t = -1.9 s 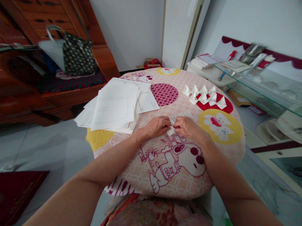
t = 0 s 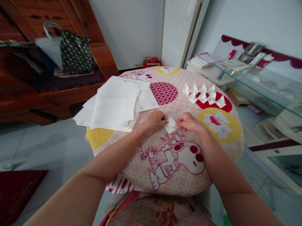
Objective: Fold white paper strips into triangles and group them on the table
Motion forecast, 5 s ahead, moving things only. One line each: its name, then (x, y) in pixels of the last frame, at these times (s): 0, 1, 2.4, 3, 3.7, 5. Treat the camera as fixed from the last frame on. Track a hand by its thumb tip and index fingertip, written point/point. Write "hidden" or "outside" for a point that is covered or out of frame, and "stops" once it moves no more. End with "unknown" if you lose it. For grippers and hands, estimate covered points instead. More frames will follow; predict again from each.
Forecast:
left hand: (166, 121)/(164, 124) (165, 121)/(163, 124) (169, 122)/(166, 123) (170, 123)/(167, 123) (169, 124)/(167, 123) (166, 116)/(166, 116)
right hand: (176, 125)/(179, 127) (176, 125)/(178, 127) (176, 124)/(170, 123) (175, 125)/(171, 121) (175, 126)/(173, 122) (165, 158)/(155, 156)

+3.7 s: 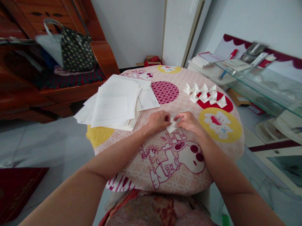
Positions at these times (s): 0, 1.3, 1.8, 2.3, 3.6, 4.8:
small folded white paper: (171, 126) (170, 121) (170, 122) (174, 116) (171, 124) (172, 124)
left hand: (169, 123)/(168, 123) (167, 115)/(166, 115) (167, 117)/(166, 118) (166, 118)/(168, 117) (164, 127)/(164, 130) (165, 123)/(163, 125)
right hand: (176, 125)/(174, 122) (166, 157)/(156, 154) unknown

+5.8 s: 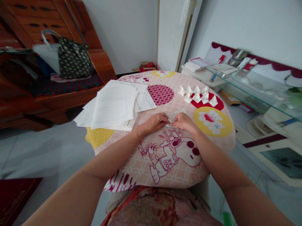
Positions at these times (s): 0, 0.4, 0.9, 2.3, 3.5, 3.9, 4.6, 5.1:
small folded white paper: (170, 123) (171, 124) (170, 122) (169, 119) (172, 118) (170, 118) (171, 117) (173, 118)
left hand: (166, 123)/(170, 126) (166, 123)/(170, 125) (166, 123)/(170, 124) (167, 122)/(162, 124) (168, 116)/(166, 122) (166, 116)/(170, 113) (169, 118)/(170, 113) (172, 115)/(171, 120)
right hand: (171, 125)/(175, 126) (177, 127)/(176, 126) (170, 125)/(174, 125) (171, 124)/(179, 127) (174, 120)/(179, 125) (174, 117)/(177, 125) (173, 119)/(174, 122) (173, 119)/(171, 119)

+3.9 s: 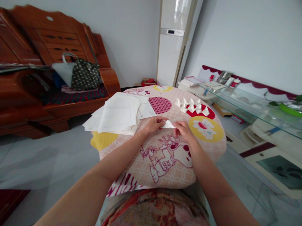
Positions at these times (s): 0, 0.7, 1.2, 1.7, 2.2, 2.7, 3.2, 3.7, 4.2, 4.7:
left hand: (165, 123)/(168, 121) (167, 125)/(168, 121) (170, 122)/(169, 127) (170, 122)/(169, 126) (168, 124)/(167, 125) (165, 125)/(167, 126) (167, 125)/(167, 126) (165, 123)/(167, 123) (166, 121)/(163, 126) (166, 121)/(162, 128)
right hand: (172, 124)/(174, 131) (170, 125)/(172, 128) (170, 126)/(169, 126) (172, 125)/(168, 125) (171, 125)/(169, 125) (169, 123)/(169, 127) (169, 126)/(169, 129) (165, 129)/(167, 132) (166, 127)/(170, 130) (168, 125)/(171, 128)

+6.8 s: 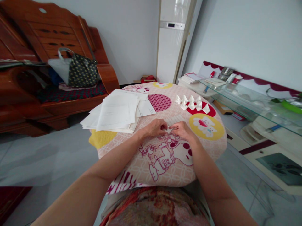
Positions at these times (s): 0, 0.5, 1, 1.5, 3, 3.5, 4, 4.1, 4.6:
left hand: (165, 133)/(166, 131) (165, 128)/(166, 130) (164, 127)/(162, 130) (161, 128)/(160, 131) (162, 128)/(162, 129) (164, 127)/(163, 130) (167, 127)/(165, 130) stops
right hand: (173, 132)/(168, 130) (172, 129)/(170, 132) (171, 128)/(172, 131) (171, 127)/(172, 131) (170, 128)/(171, 128) (169, 128)/(171, 129) (169, 126)/(171, 129) stops

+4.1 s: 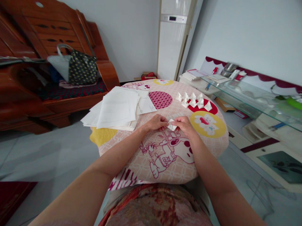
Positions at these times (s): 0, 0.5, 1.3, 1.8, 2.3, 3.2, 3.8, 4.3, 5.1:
left hand: (168, 125)/(165, 128) (170, 125)/(166, 127) (169, 123)/(165, 125) (168, 119)/(167, 121) (166, 121)/(168, 122) (162, 129)/(163, 131) (162, 126)/(159, 130) (162, 126)/(160, 129) (164, 126)/(163, 127)
right hand: (170, 123)/(173, 126) (170, 122)/(173, 125) (170, 122)/(172, 124) (170, 123)/(170, 125) (172, 123)/(171, 125) (170, 131)/(169, 133) (170, 126)/(173, 130) (170, 126)/(172, 129) (170, 126)/(171, 128)

